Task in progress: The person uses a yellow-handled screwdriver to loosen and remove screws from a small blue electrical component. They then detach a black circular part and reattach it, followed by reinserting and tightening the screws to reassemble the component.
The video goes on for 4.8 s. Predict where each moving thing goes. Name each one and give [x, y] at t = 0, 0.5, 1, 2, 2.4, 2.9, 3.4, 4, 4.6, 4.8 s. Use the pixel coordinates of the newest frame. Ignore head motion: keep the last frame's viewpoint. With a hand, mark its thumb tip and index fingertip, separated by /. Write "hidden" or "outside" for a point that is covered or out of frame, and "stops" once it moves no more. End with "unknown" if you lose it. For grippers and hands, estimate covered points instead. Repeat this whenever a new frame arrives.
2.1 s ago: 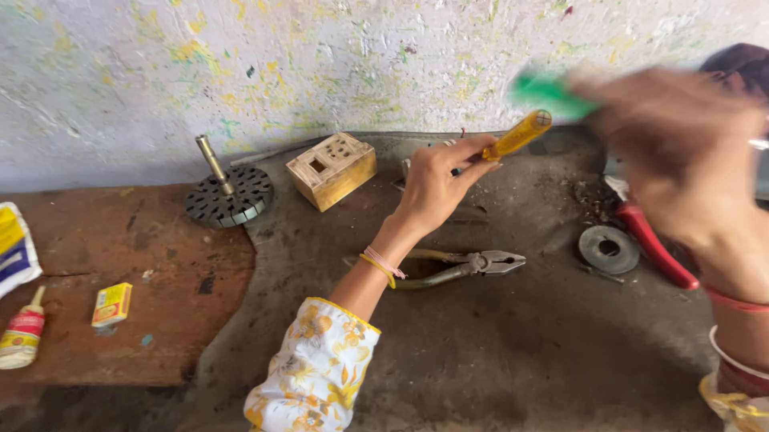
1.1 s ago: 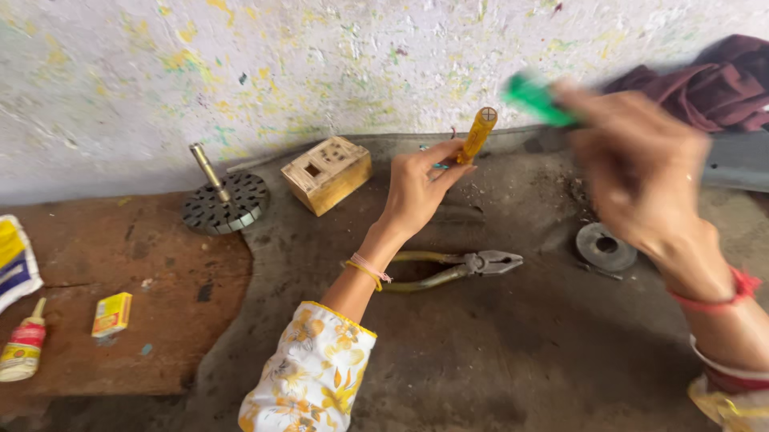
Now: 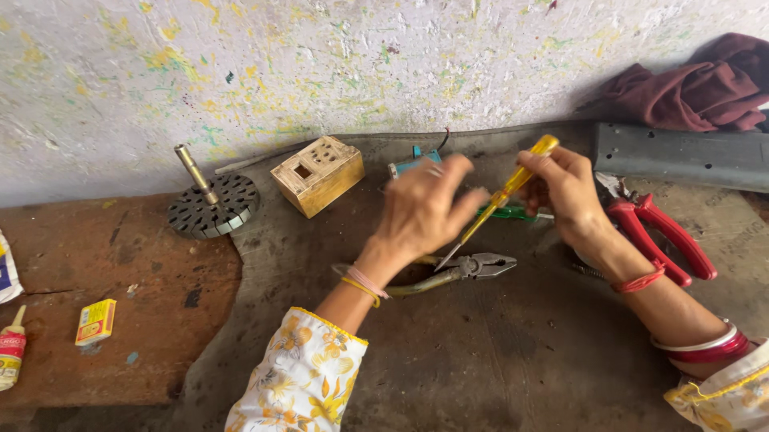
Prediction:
yellow-handled screwdriver: [497, 200] [492, 218] [473, 239] stops
blue pump housing: [415, 167] [420, 172] [412, 178] [427, 182] [424, 178] [418, 180] [423, 175] [420, 175] [406, 170] [407, 170]
round blue end cap: hidden hidden [444, 172] [447, 187] [440, 183] [442, 177] [454, 174] [461, 169] [490, 149] [492, 149]
left hand: [481, 196]/[463, 174] [431, 199]/[415, 141] [431, 205]/[421, 144] [441, 177]/[423, 160] [431, 167]/[416, 162] [425, 156]/[421, 143] [438, 168]/[430, 151] [441, 167]/[430, 148] [413, 156]/[405, 142] [413, 154]/[406, 141]
right hand: [527, 157]/[523, 168] [519, 171]/[532, 136] [442, 203]/[438, 145] [448, 208]/[444, 167] [434, 216]/[444, 156] [437, 202]/[438, 153] [450, 198]/[452, 148] [461, 190]/[462, 141] [492, 164]/[488, 129] [495, 161]/[488, 127]

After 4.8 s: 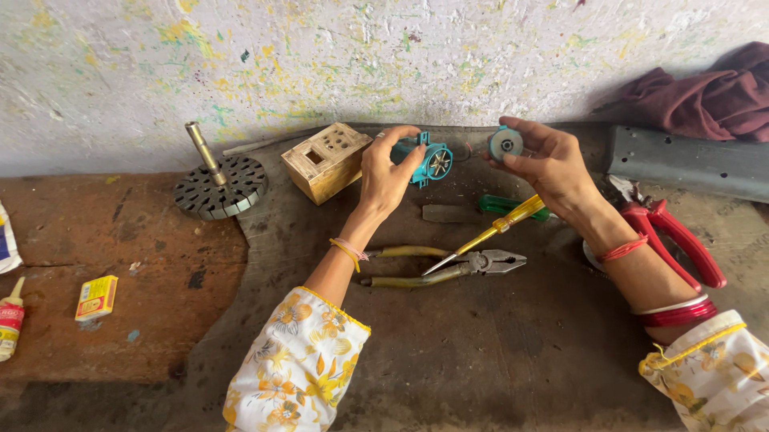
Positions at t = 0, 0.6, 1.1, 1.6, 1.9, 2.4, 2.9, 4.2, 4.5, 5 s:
blue pump housing: [424, 158] [433, 165] [430, 166] [429, 167] [431, 168] [435, 166] [431, 168] [386, 157] stops
round blue end cap: [506, 144] [504, 176] [502, 184] stops
small cylindrical rotor with impeller: [439, 162] [444, 172] [442, 172] [442, 173] [446, 174] [448, 177] [451, 180] [459, 148] [433, 138] [439, 147]
left hand: [423, 147]/[416, 132] [427, 159]/[425, 145] [424, 158]/[421, 145] [426, 158]/[422, 146] [433, 157]/[426, 149] [447, 165]/[432, 148] [438, 159]/[425, 145] [474, 159]/[476, 166] [452, 149]/[449, 137] [440, 141]/[431, 134]
right hand: [506, 157]/[501, 123] [499, 177]/[490, 166] [516, 151]/[508, 143] [492, 186]/[506, 181] [462, 192]/[472, 185] [456, 189]/[469, 189] [458, 192]/[465, 190] [470, 173]/[466, 166] [454, 197]/[457, 184] [448, 233]/[440, 215]

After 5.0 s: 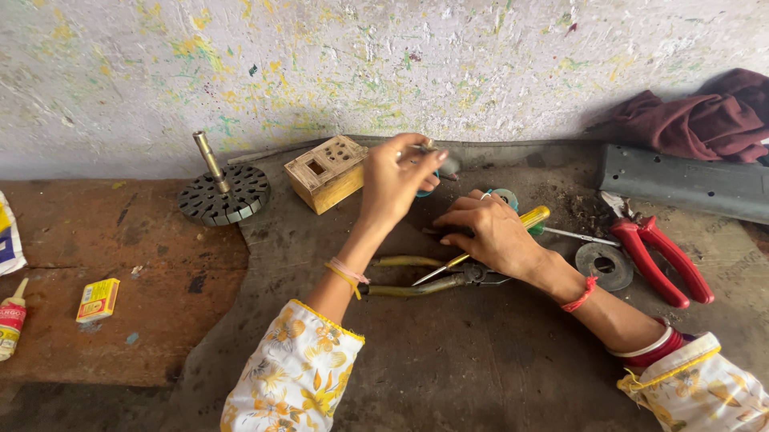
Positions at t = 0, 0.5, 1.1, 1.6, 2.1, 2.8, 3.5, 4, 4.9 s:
small cylindrical rotor with impeller: [440, 160] [441, 172] [449, 176] [450, 167] [458, 181] [453, 173] [450, 181] [455, 183] [447, 184]
dark strip of sandpaper: [442, 229] [485, 174] [468, 179] [477, 183] [473, 185] [476, 181] [471, 184] stops
left hand: [441, 154]/[433, 146] [432, 154]/[436, 148] [447, 160]/[452, 158] [469, 167]/[456, 154] [459, 169]/[442, 183] [467, 187]/[456, 148] [447, 164]/[443, 186] [453, 168]/[452, 183] [438, 160]/[441, 178]
right hand: [447, 244]/[440, 226] [487, 178]/[488, 165] [475, 183]/[474, 184] [471, 189]/[477, 170] [469, 194]/[476, 175] [483, 170]/[474, 183] [470, 193]/[472, 171] stops

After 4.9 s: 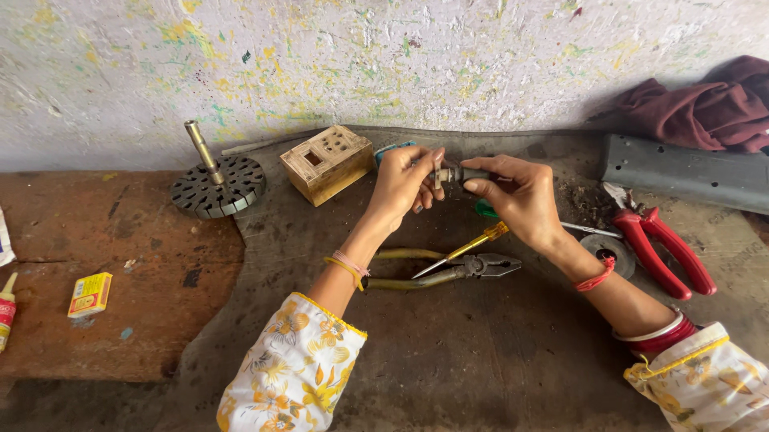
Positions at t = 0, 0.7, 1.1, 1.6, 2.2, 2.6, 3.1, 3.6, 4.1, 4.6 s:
small cylindrical rotor with impeller: [448, 175] [452, 162] [453, 181] [458, 168] [451, 172] [458, 162] [456, 159] [449, 161] [455, 156] [457, 158]
dark strip of sandpaper: [473, 175] [484, 159] [485, 160] [472, 180] [470, 177] [477, 168] [478, 169] [473, 177] [470, 170] [475, 169]
left hand: [440, 150]/[443, 169] [439, 145]/[446, 167] [446, 161]/[450, 163] [462, 172]/[461, 161] [453, 149]/[447, 168] [460, 163]/[461, 146] [462, 170]/[460, 143] [465, 163]/[442, 173] [455, 149]/[443, 156] [455, 166]/[459, 152]
right hand: [469, 185]/[469, 163] [482, 170]/[482, 150] [502, 147]/[486, 143] [477, 166]/[463, 177] [469, 185]/[468, 162] [488, 159]/[475, 168] [487, 157]/[474, 172] [476, 173]/[471, 160] [478, 167]/[472, 155] [484, 163]/[475, 158]

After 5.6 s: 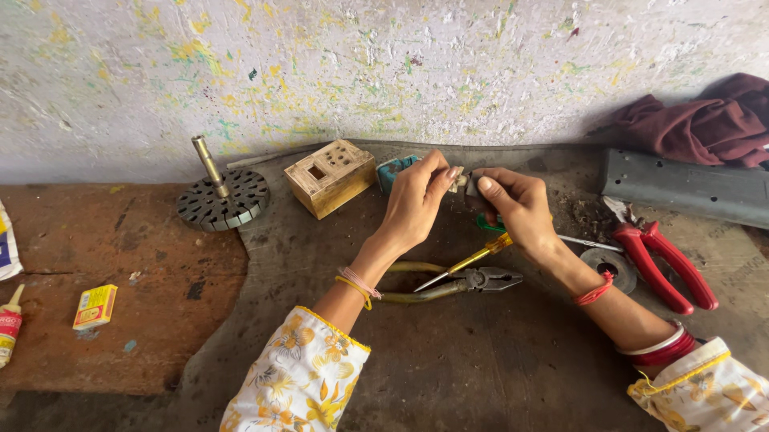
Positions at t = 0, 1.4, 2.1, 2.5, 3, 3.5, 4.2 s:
small cylindrical rotor with impeller: [458, 179] [452, 169] [448, 193] [449, 203] [453, 193] stops
dark strip of sandpaper: [473, 185] [488, 173] [449, 229] stops
left hand: [455, 170]/[444, 181] [444, 154]/[446, 161] [466, 202]/[455, 212] [454, 210]/[443, 189] [460, 202]/[448, 184] [462, 209]/[447, 189] [463, 213]/[446, 190]
right hand: [482, 180]/[471, 177] [500, 165]/[485, 170] [472, 191]/[461, 178] [463, 201]/[464, 193] [474, 195]/[473, 182] [477, 200]/[475, 188] [475, 197]/[479, 182]

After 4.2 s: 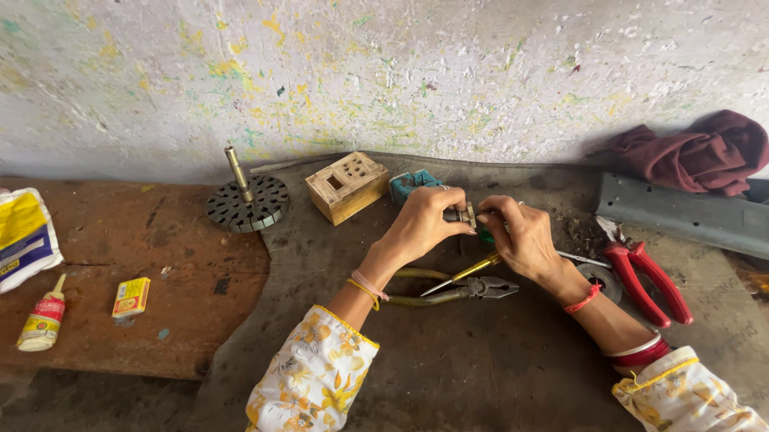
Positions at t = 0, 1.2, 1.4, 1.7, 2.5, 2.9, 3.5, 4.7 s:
small cylindrical rotor with impeller: [461, 215] [461, 215] [460, 218] [462, 218] [465, 214] [469, 208] [442, 199] [449, 215]
left hand: [472, 230]/[457, 209] [469, 228]/[459, 209] [471, 229]/[461, 209] [473, 230]/[463, 211] [476, 228]/[462, 193] [463, 220]/[461, 203] [448, 211]/[452, 178] [458, 217]/[449, 209]
right hand: [483, 215]/[487, 203] [482, 221]/[480, 210] [479, 218]/[482, 213] [483, 221]/[481, 212] [479, 220]/[476, 198] [489, 207]/[483, 189] [464, 239]/[466, 189] [473, 235]/[478, 226]

